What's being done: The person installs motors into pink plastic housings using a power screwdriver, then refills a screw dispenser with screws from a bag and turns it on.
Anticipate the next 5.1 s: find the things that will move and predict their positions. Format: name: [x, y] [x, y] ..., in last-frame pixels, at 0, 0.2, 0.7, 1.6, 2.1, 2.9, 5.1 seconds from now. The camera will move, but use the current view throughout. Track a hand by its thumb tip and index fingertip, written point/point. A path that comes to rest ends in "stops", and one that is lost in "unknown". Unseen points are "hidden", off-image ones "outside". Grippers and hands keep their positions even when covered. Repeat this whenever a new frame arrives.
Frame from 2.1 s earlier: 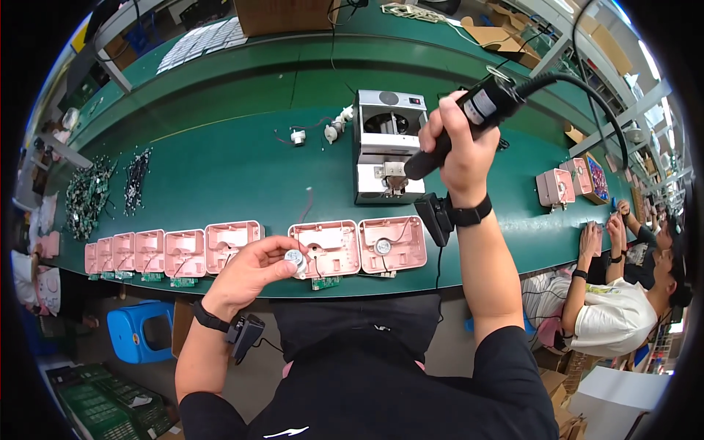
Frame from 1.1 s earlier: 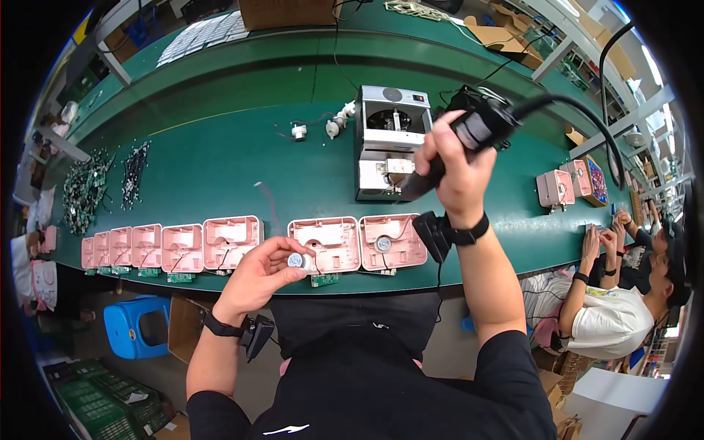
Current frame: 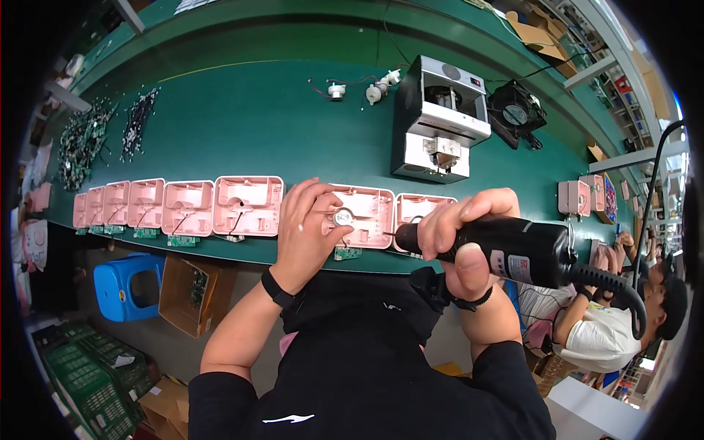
black power screwdriver: [484, 246] [345, 206] [196, 190] [507, 232] [571, 235] [554, 184] [508, 187]
small round motor with wires: [343, 218] [341, 217] [343, 217] [365, 215] [390, 212] stops
left hand: [344, 228]/[339, 208] [346, 228]/[340, 205] [350, 230]/[341, 208] [369, 224]/[359, 206] [386, 221]/[372, 192] [334, 238]/[326, 216] [336, 250]/[330, 241]
right hand: [465, 257]/[470, 207] [414, 218]/[427, 176] [348, 214]/[368, 185] [471, 233]/[480, 233] [529, 213]/[532, 218] [510, 175]/[515, 185] [500, 216]/[500, 214]

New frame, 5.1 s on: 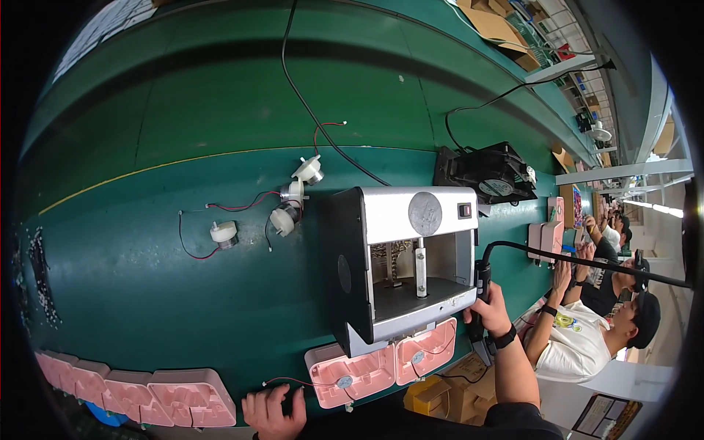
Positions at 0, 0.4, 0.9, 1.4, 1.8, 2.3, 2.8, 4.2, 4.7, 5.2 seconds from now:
black power screwdriver: [481, 295] [478, 299] [503, 324] [531, 379] [554, 438] stops
silver screw dispenser: [401, 267] [401, 267] [401, 267] [397, 268] [393, 263] [395, 259] [394, 258] [418, 264] [427, 259] [424, 272]
left hand: [294, 392]/[284, 391] [292, 393]/[283, 392] [293, 404]/[277, 396] [364, 300]/[312, 222] [366, 297]/[296, 199] unknown
right hand: [465, 300]/[465, 292] [464, 301]/[464, 293] [465, 284]/[478, 269] [441, 308]/[466, 263] [466, 302]/[487, 263] [465, 239]/[454, 187] [441, 167]/[419, 163] [491, 163]/[430, 161] [505, 159]/[436, 156] [492, 163]/[427, 162]

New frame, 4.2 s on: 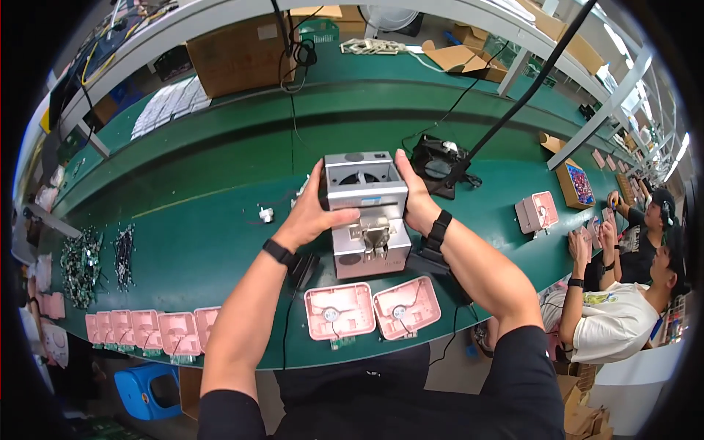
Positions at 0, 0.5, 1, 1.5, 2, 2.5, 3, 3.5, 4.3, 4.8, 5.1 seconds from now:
left hand: [357, 213]/[327, 153] [360, 214]/[329, 155] [359, 218]/[329, 160] [363, 234]/[324, 162] [371, 243]/[329, 165] [377, 244]/[329, 168] [378, 246]/[328, 168] [379, 245]/[330, 167] [379, 242]/[330, 165] [370, 250]/[336, 165] [372, 259]/[341, 170]
right hand: [400, 145]/[372, 159] [406, 138]/[376, 156] [402, 144]/[372, 161] [399, 154]/[384, 154] [399, 180]/[400, 166] [401, 169]/[394, 168] [407, 163]/[395, 172] [408, 160]/[395, 169] [407, 160]/[395, 166] [404, 166]/[393, 166] [410, 169]/[398, 168]

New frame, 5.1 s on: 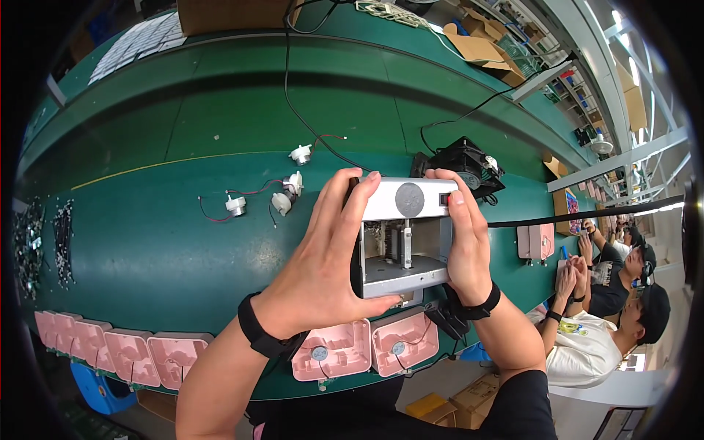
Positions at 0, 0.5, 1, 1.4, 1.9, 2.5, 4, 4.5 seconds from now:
silver screw dispenser: [403, 241] [407, 243] [389, 227] [379, 228] [400, 254] stops
left hand: [389, 300]/[376, 176] [391, 302]/[382, 182] [385, 267]/[352, 153] [374, 271]/[339, 164] [222, 395]/[200, 359] [178, 399]/[151, 377] [197, 390]/[172, 367] [204, 396]/[179, 374]
right hand: [461, 190]/[435, 178] [466, 195]/[440, 177] [426, 167]/[412, 160] [403, 174]/[409, 163] [674, 180]/[664, 176] outside outside unknown

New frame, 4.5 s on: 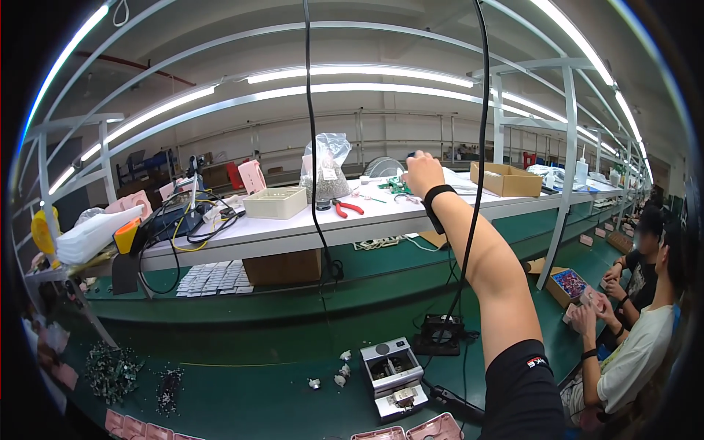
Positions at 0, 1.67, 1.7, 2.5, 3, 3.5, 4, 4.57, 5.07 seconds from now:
silver screw dispenser: [394, 378] [393, 373] [390, 371] [378, 350] [375, 352] [368, 351] stops
thin green stick: hidden [475, 387] [469, 389] [423, 377] [404, 367] [397, 361] [394, 358] [386, 355] [394, 364]
left hand: outside [381, 382]/[375, 335] [378, 376]/[372, 332] [369, 330]/[364, 322] [365, 331]/[362, 325] stops
right hand: [396, 173]/[403, 167] [497, 400]/[492, 396] [492, 402]/[487, 399] [434, 390]/[433, 383] [408, 389]/[408, 379] [396, 382]/[398, 375] [396, 375]/[398, 371] [389, 372]/[392, 369] [395, 383]/[399, 386]

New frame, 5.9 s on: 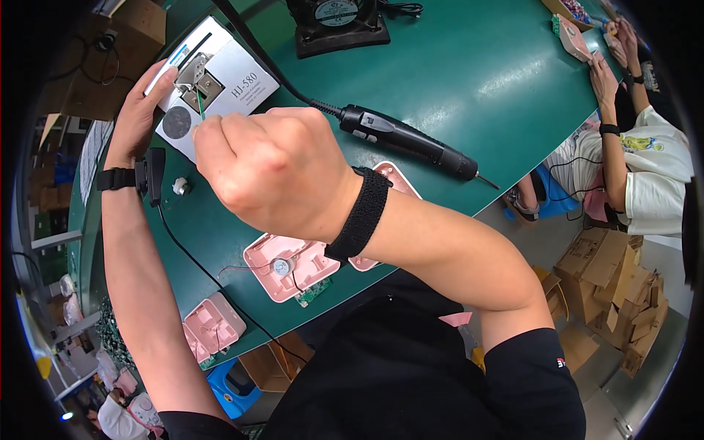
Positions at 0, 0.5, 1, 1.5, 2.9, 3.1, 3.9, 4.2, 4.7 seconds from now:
silver screw dispenser: [209, 88] [212, 83] [221, 87] [223, 95] [218, 94] [218, 98] [218, 99] [221, 97] [248, 107]
thin green stick: [201, 106] [203, 119] [196, 95] [215, 139] [207, 97] [208, 97] [211, 116] [217, 104] [307, 175]
left hand: [170, 69]/[179, 64] [170, 67]/[180, 60] [179, 68]/[186, 59] [181, 76]/[187, 67] [179, 76]/[187, 68] [179, 77]/[186, 69] [175, 79]/[182, 71] [183, 78]/[188, 67] [218, 111]/[204, 83]
right hand: [228, 150]/[237, 156] [228, 161]/[238, 171] [219, 136]/[235, 150] [250, 179]/[262, 195] [228, 128]/[227, 119] [231, 125]/[231, 118] [233, 158]/[234, 148] [237, 132]/[244, 131] [371, 194]/[375, 197]

